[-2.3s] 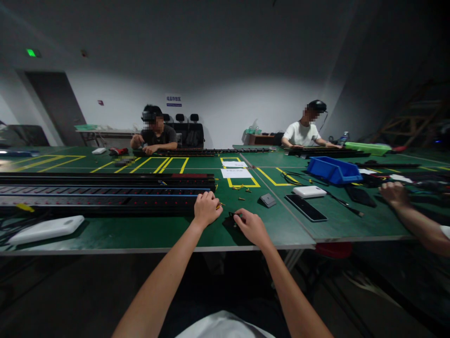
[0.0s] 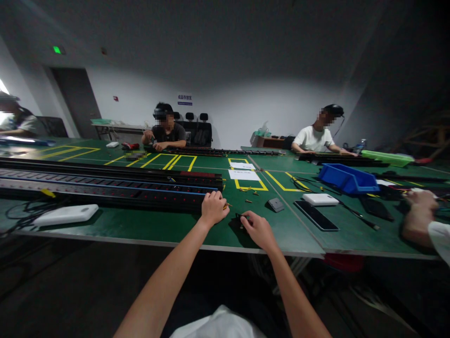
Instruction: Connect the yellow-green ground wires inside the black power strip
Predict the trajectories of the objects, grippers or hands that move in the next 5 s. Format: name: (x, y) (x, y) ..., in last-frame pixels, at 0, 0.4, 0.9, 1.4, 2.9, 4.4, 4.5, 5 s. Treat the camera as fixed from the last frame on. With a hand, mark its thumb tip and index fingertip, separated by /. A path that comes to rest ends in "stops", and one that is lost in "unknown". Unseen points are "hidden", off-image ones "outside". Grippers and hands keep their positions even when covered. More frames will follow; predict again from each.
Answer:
small black terminal block module: (239, 221) (239, 221) (240, 220) (240, 220) (243, 221) (246, 214) (246, 215) (242, 220)
right hand: (243, 217)/(241, 220) (242, 218)/(241, 220) (243, 217)/(240, 218) (243, 217)/(241, 218) (243, 216)/(242, 219) (249, 214)/(244, 211) (249, 215)/(244, 210) (248, 218)/(240, 218)

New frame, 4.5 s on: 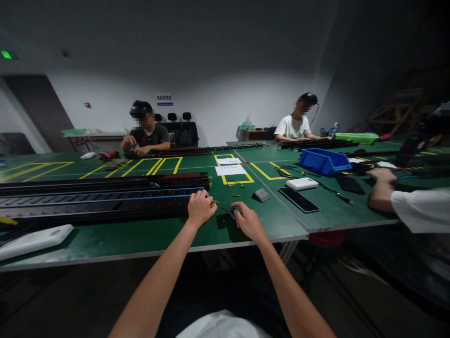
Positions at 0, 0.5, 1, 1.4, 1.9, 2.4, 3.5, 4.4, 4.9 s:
right hand: (236, 210)/(231, 206) (235, 213)/(228, 215) (234, 214)/(227, 216) (234, 214)/(228, 216) (234, 214)/(228, 216) (234, 214)/(228, 216) (234, 214)/(228, 217) (234, 213)/(232, 208) (234, 210)/(232, 209)

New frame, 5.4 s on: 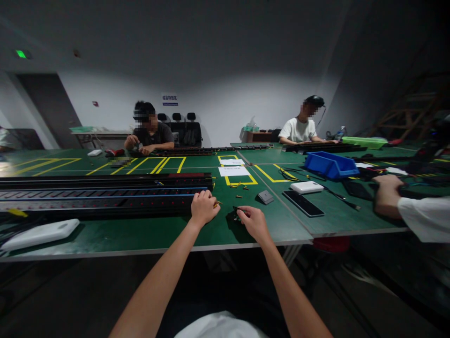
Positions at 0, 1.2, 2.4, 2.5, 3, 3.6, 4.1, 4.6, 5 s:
right hand: (238, 210)/(236, 210) (239, 210)/(236, 209) (237, 211)/(235, 210) (237, 211)/(235, 210) (240, 211)/(237, 209) (240, 211)/(236, 209) (246, 210)/(243, 206) stops

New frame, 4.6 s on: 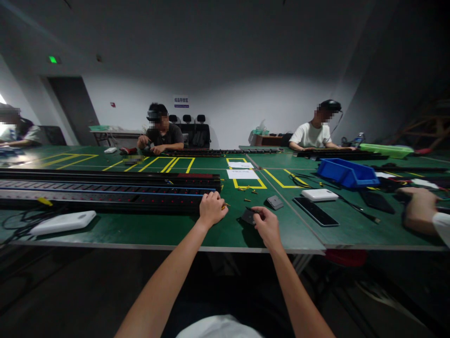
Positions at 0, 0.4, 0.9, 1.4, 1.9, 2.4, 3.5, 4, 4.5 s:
right hand: (255, 215)/(251, 209) (256, 213)/(253, 208) (258, 211)/(256, 206) (257, 212)/(254, 206) (257, 212)/(256, 207) (255, 212)/(253, 208) (245, 214)/(247, 215) stops

